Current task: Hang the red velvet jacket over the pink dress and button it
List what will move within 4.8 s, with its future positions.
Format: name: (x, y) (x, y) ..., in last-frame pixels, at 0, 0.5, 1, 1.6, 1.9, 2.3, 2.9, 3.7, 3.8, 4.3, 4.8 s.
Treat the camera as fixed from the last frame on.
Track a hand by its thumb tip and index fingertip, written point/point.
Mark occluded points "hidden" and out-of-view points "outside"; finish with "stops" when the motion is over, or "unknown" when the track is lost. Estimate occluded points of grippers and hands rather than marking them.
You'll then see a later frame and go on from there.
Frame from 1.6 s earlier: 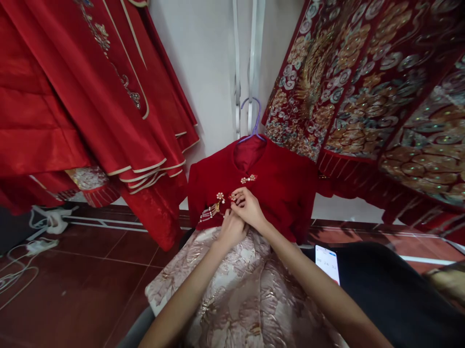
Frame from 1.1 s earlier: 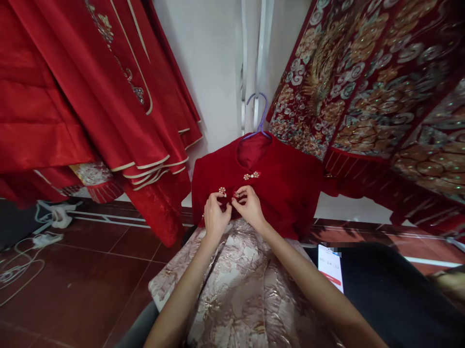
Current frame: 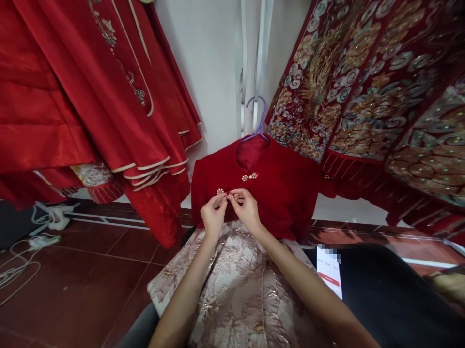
left hand: (226, 199)/(225, 194) (231, 219)/(225, 203) (221, 223)/(223, 217) (231, 226)/(233, 225) (229, 223)/(226, 215) (228, 216)/(228, 214) stops
right hand: (231, 196)/(231, 194) (243, 212)/(241, 204) (248, 224)/(247, 218) (244, 235)/(243, 228) (233, 222)/(235, 217) (235, 219)/(237, 217) (235, 221)/(237, 219) (231, 213)/(232, 213) stops

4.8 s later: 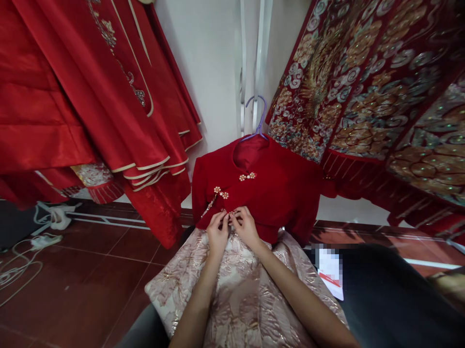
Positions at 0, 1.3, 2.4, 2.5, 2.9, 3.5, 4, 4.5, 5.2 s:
left hand: (227, 216)/(228, 212) (227, 220)/(227, 213) (229, 220)/(228, 219) (229, 220)/(228, 218) (230, 228)/(234, 227) (226, 198)/(227, 196) (233, 190)/(239, 189) (251, 182)/(252, 179) (243, 172)/(244, 165)
right hand: (232, 214)/(232, 213) (239, 221)/(243, 225) (237, 220)/(234, 216) (237, 220)/(234, 217) (235, 222)/(239, 223) (249, 228)/(254, 227) (251, 236)/(253, 235) (267, 245)/(269, 239) (258, 194)/(260, 190)

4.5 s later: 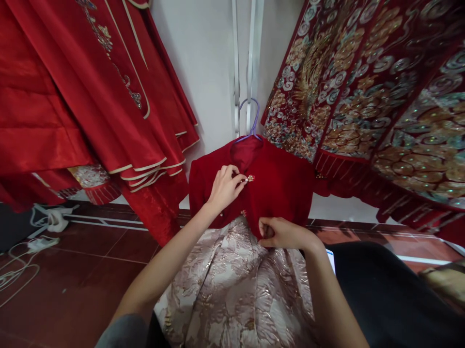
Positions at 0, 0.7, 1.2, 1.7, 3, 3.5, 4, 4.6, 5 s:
red velvet jacket: (254, 191) (252, 190) (251, 163) (250, 166) (249, 188) (241, 212) (222, 266) stops
pink brocade dress: (241, 286) (241, 286) (241, 286) (241, 286) (241, 266) (259, 275) (285, 287) (295, 278) (295, 280)
left hand: (246, 183)/(247, 179) (238, 173)/(239, 166) (206, 156)/(214, 141) (198, 157)/(196, 153) (188, 194)/(186, 195) unknown
right hand: (262, 243)/(263, 238) (253, 194)/(254, 190) (274, 184)/(293, 166) unknown

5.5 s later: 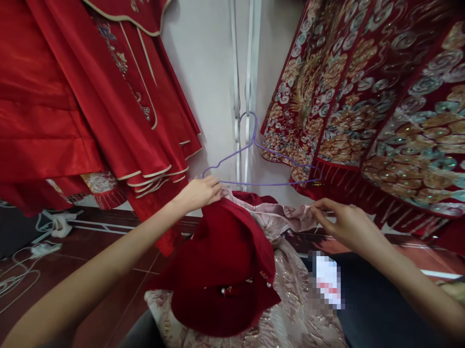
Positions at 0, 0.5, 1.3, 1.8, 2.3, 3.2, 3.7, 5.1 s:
red velvet jacket: (222, 265) (222, 265) (222, 265) (222, 265) (222, 265) (222, 265) (222, 264) (202, 242)
pink brocade dress: (292, 284) (295, 283) (295, 287) (292, 285) (290, 283) (288, 282) (288, 281) (258, 267)
left hand: (222, 193)/(217, 193) (268, 210)/(262, 214) (266, 210)/(260, 215) (239, 182)/(246, 189) (195, 184)/(197, 185) (205, 162)/(207, 164) (229, 197)/(215, 215) (212, 174)/(209, 177)
right hand: (313, 212)/(311, 212) (326, 195)/(324, 196) (328, 186)/(326, 185) (287, 167)/(284, 165) (291, 163)/(288, 163) (288, 164)/(286, 166) (298, 169)/(295, 173) (293, 162)/(291, 169)

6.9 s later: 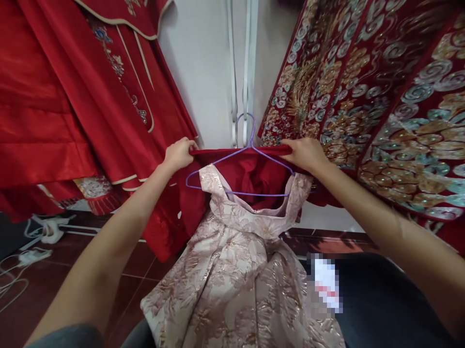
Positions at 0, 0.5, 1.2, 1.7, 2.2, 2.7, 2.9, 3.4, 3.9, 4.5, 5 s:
red velvet jacket: (243, 177) (247, 180) (244, 179) (244, 181) (243, 176) (243, 178) (243, 177) (241, 183) (243, 187) stops
left hand: (191, 157)/(197, 151) (187, 176)/(188, 167) (208, 162)/(208, 155) (208, 177)/(204, 171) (211, 183)/(208, 174) (207, 193)/(203, 187) (214, 187)/(212, 187) (231, 194)/(225, 182) (236, 210)/(236, 206) (244, 196)/(239, 193) (248, 199)/(248, 195)
right hand: (277, 153)/(282, 145) (320, 172)/(314, 162) (297, 188)/(304, 189) (274, 200)/(287, 209) (273, 201)/(277, 196) (267, 195)/(266, 188) (252, 196)/(252, 189) (249, 197)/(248, 188) (254, 195)/(256, 190) (252, 195)/(254, 191) (251, 194)/(251, 189)

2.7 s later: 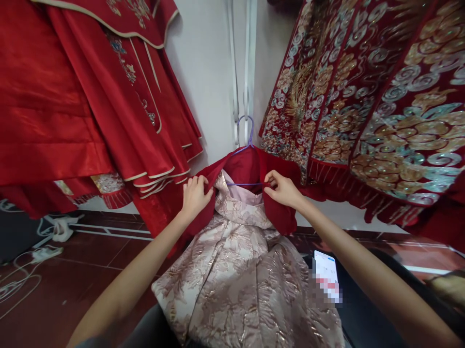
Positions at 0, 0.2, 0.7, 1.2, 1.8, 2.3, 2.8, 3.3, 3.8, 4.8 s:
red velvet jacket: (244, 174) (245, 173) (243, 179) (244, 182) (245, 188) (245, 185) (244, 187) (244, 187) (241, 191) (243, 193)
left hand: (211, 188)/(207, 183) (217, 183)/(215, 184) (234, 189)/(228, 178) (238, 203)/(238, 200) (246, 191)/(241, 187) (249, 193)/(249, 190) (251, 193)/(251, 193) (251, 191)/(254, 189) (223, 227)/(225, 217) unknown
right hand: (267, 189)/(267, 183) (253, 191)/(253, 184) (250, 192)/(249, 184) (255, 189)/(256, 185) (253, 189)/(255, 185) (252, 188)/(252, 184) (254, 190)/(257, 179) (253, 187)/(255, 176) (262, 219)/(258, 204) (232, 220)/(236, 212)

